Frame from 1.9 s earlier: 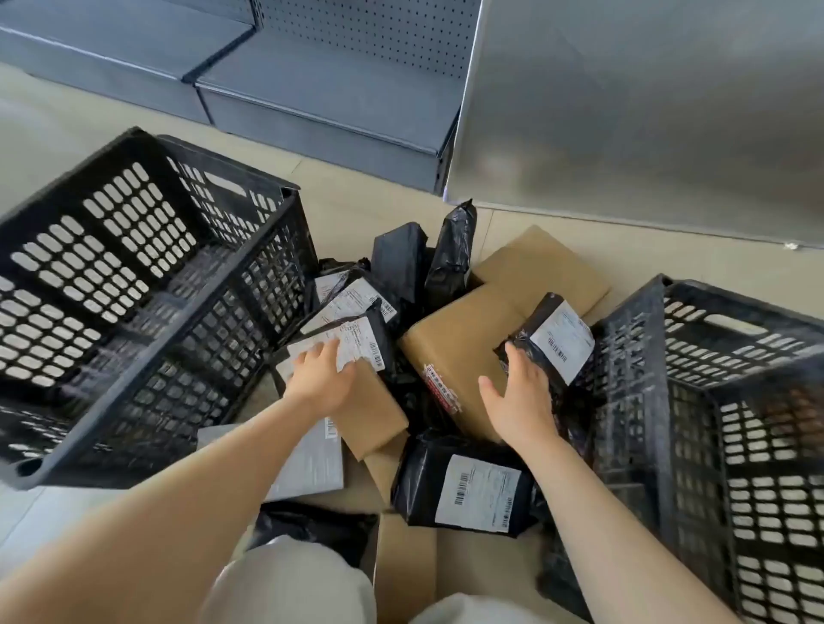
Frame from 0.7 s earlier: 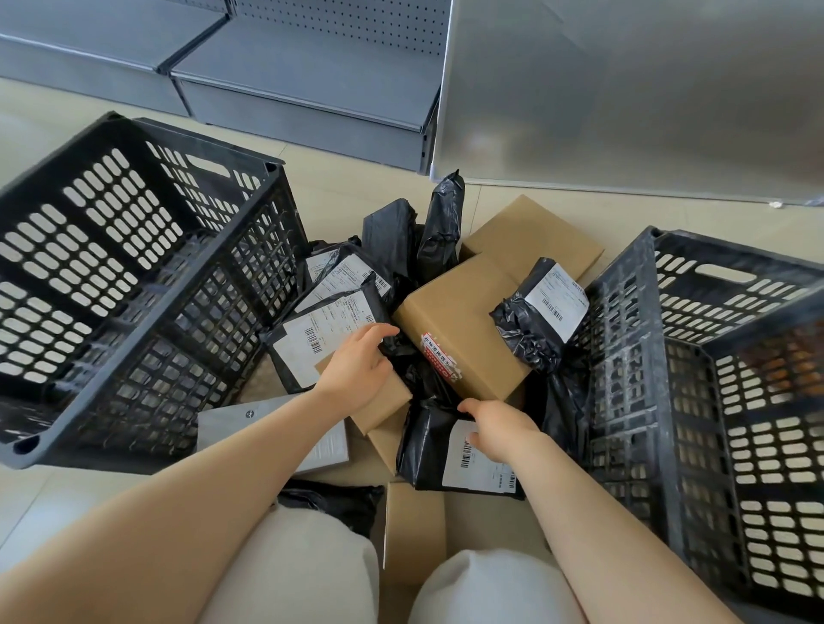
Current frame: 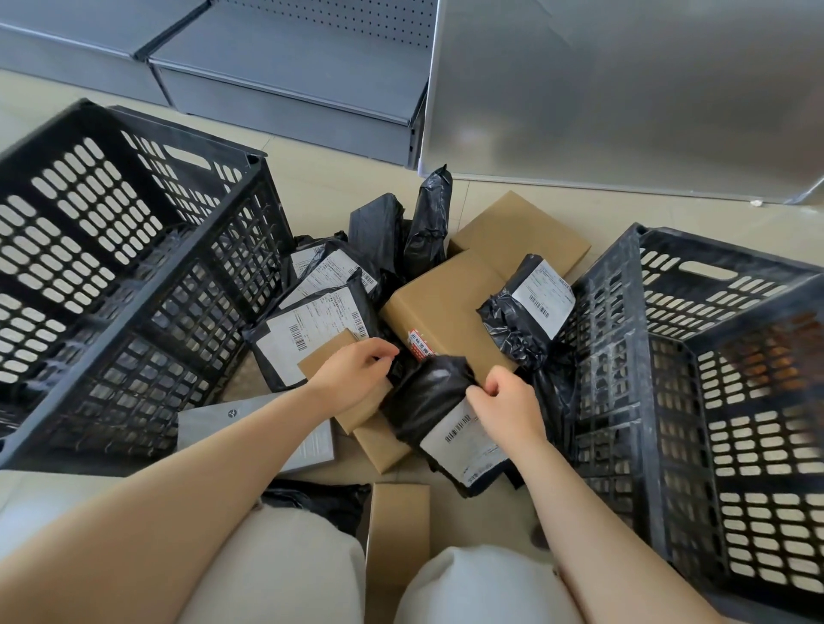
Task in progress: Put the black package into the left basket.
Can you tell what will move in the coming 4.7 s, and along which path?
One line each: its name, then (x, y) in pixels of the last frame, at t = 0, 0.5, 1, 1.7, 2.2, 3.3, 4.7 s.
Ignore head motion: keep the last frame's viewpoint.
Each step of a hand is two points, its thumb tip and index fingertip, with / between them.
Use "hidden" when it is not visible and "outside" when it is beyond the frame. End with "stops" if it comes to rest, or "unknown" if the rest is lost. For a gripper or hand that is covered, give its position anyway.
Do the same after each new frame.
black package with white label: (451, 425) (425, 386) (413, 370) (422, 297) (329, 266) (113, 259) (229, 277)
left hand: (387, 357)/(399, 351) (411, 361)/(393, 337) (411, 354)/(402, 318) (375, 306)/(355, 295) (308, 285)/(304, 269) (90, 259)/(99, 265) (212, 289)/(194, 290)
right hand: (477, 389)/(495, 398) (488, 353)/(500, 363) (464, 347)/(465, 291) (435, 325)/(442, 325) (334, 286)/(338, 306) (157, 293)/(198, 281) (197, 294)/(226, 270)

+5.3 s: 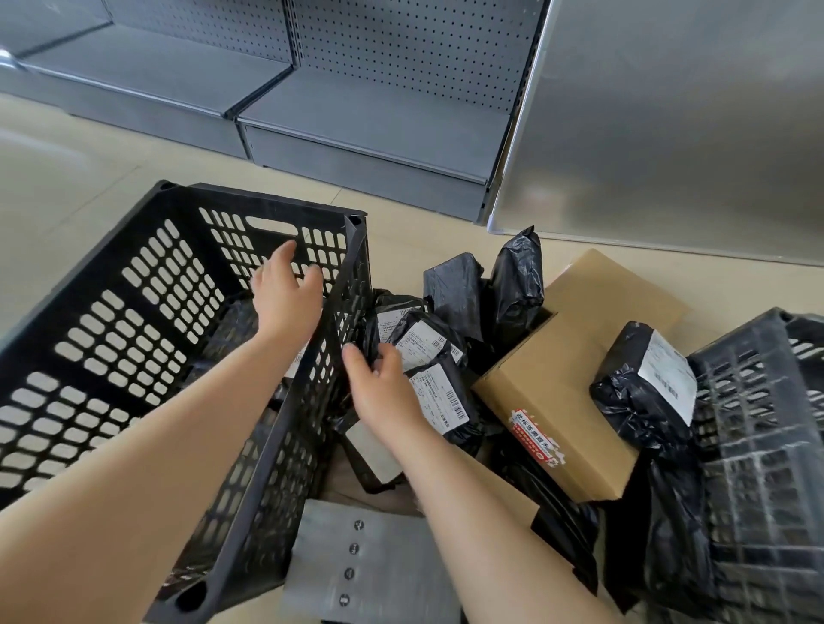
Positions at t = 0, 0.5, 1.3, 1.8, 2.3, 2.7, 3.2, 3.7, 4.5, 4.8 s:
black package with long white label: (415, 418) (433, 427) (438, 435) (454, 408) (465, 373) (474, 359) (451, 321) (291, 250) (236, 336) (240, 338)
left hand: (308, 267)/(291, 243) (429, 371)/(406, 338) (418, 395)/(416, 394) (431, 370)/(433, 377) (423, 342)/(428, 341) (448, 348)/(432, 339) (427, 337)/(416, 319) (255, 270)/(260, 267) (215, 344)/(205, 350) (214, 343)/(209, 349)
right hand: (351, 339)/(378, 337) (492, 356)/(511, 356) (494, 390)/(494, 395) (516, 381)/(526, 378) (479, 382)/(489, 379) (493, 367)/(490, 366) (478, 331)/(471, 336) (356, 319)/(362, 321) (289, 358)/(319, 304) (289, 357)/(320, 304)

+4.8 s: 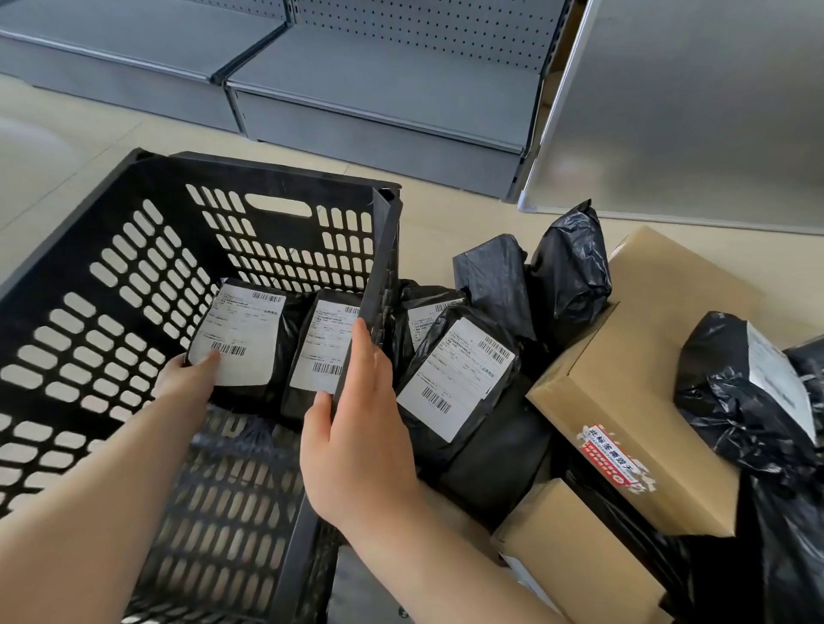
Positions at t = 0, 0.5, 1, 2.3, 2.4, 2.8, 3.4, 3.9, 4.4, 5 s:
black package with long white label: (245, 345) (238, 349) (246, 344) (282, 365) stops
black package with white label: (457, 382) (457, 382) (457, 382) (473, 389) (466, 391) (471, 404) (520, 360) (521, 294) (348, 246) (217, 420)
left hand: (213, 352)/(207, 359) (206, 378)/(153, 397) (231, 398)/(237, 392) (421, 396)/(397, 355) (407, 399)/(384, 360) (420, 400)/(409, 392) (470, 345)/(466, 352) (474, 275)/(464, 268) (288, 283)/(287, 252) (183, 446)/(180, 429)
right hand: (321, 383)/(358, 307) (322, 384)/(355, 310) (325, 385)/(361, 311) (517, 426)/(513, 406) (503, 431)/(502, 411) (480, 463)/(483, 417) (492, 415)/(522, 402) (502, 341)/(508, 333) (424, 311)/(395, 316) (310, 418)/(344, 359)

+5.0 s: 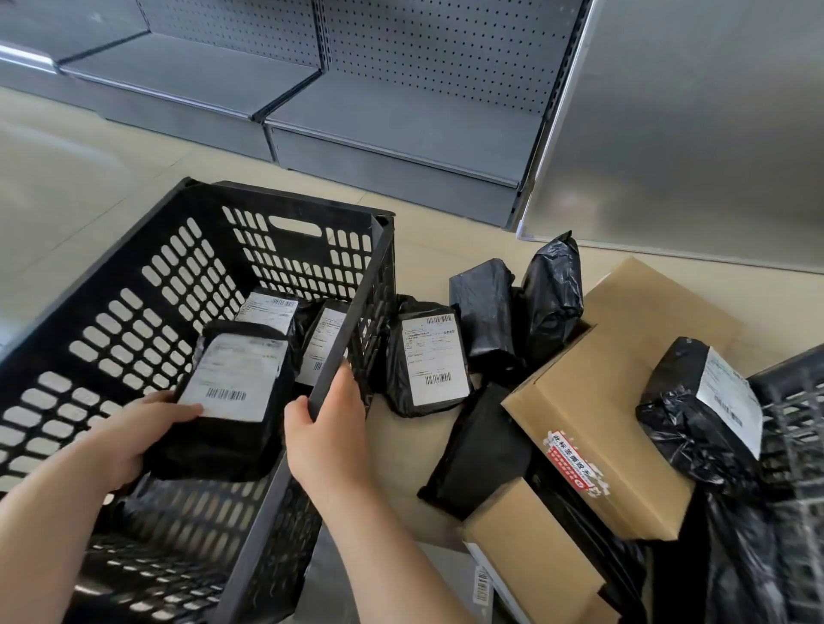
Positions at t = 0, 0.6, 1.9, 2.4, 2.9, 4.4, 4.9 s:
black package with white label: (229, 399) (262, 448) (257, 474) (258, 473) (259, 473) hidden hidden
crinkled black package with white label: (702, 412) (702, 412) (702, 412) (702, 412) (702, 412) (704, 402) (701, 393)
left hand: (200, 415)/(199, 404) (230, 490)/(258, 448) (276, 466)/(272, 473) unknown
right hand: (299, 393)/(333, 351) (300, 394)/(326, 352) (299, 399)/(315, 364) (300, 399)/(321, 357) (293, 391)/(321, 361) (682, 428)/(706, 406) (739, 383)/(741, 388)

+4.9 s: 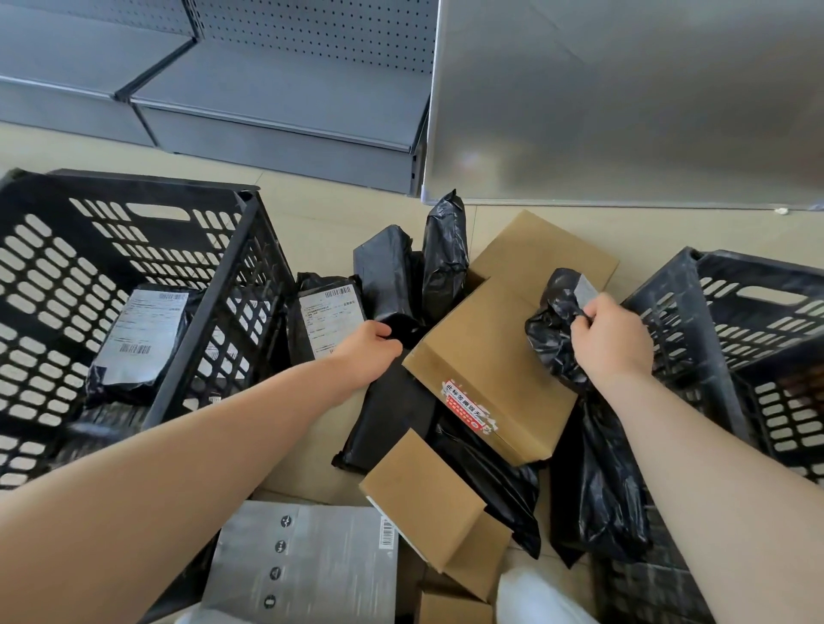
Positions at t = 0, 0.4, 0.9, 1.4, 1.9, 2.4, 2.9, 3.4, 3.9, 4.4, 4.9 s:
crinkled black package with white label: (565, 325) (495, 285) (411, 312) (407, 322) (347, 265) (158, 199) (32, 352) (52, 448) (92, 459) (96, 465) (95, 465)
left hand: (397, 344)/(391, 327) (409, 310)/(404, 319) (373, 283)/(394, 314) (394, 326)/(390, 333) (335, 277)/(346, 272) (146, 215)/(165, 204) (0, 359)/(21, 353) (16, 474)/(30, 458) (65, 471)/(73, 456) (60, 474)/(55, 456) (82, 472)/(60, 433)
right hand: (587, 311)/(590, 315) (522, 263)/(528, 267) (408, 320)/(411, 320) (435, 311)/(443, 279) (377, 273)/(391, 264) (243, 239)/(254, 229) (165, 350)/(210, 293) (168, 353)/(212, 293) stops

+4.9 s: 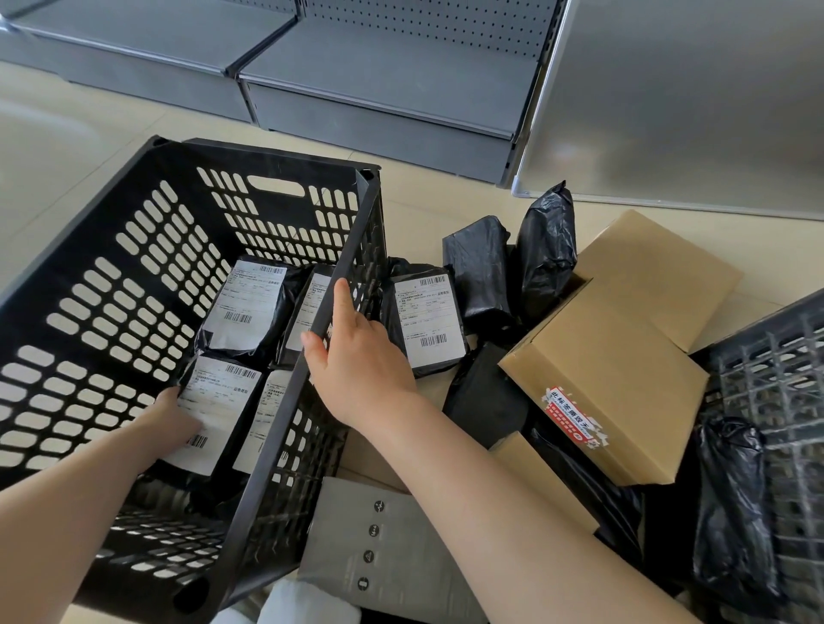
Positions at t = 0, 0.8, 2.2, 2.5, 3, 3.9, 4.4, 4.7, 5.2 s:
crinkled black package with white label: (209, 425) (231, 405) stops
flat black package with white label: (425, 319) (425, 319) (425, 319) (437, 319) (437, 317) (487, 292) (530, 277) (530, 261) (446, 221)
left hand: (193, 429)/(174, 389) (362, 216)/(339, 160) (409, 370)/(395, 355) (397, 371)/(404, 367) (397, 344)/(399, 343) (426, 306)/(447, 294) (451, 289)/(465, 266) (472, 262)/(482, 263) (398, 235)/(397, 231)
right hand: (308, 328)/(342, 274) (543, 272)/(567, 257) (612, 383)/(615, 349) (612, 384)/(617, 349) (611, 379)/(615, 343) (552, 294)/(548, 306) (557, 285)/(567, 277) (553, 271)/(562, 263) (500, 237)/(474, 250)

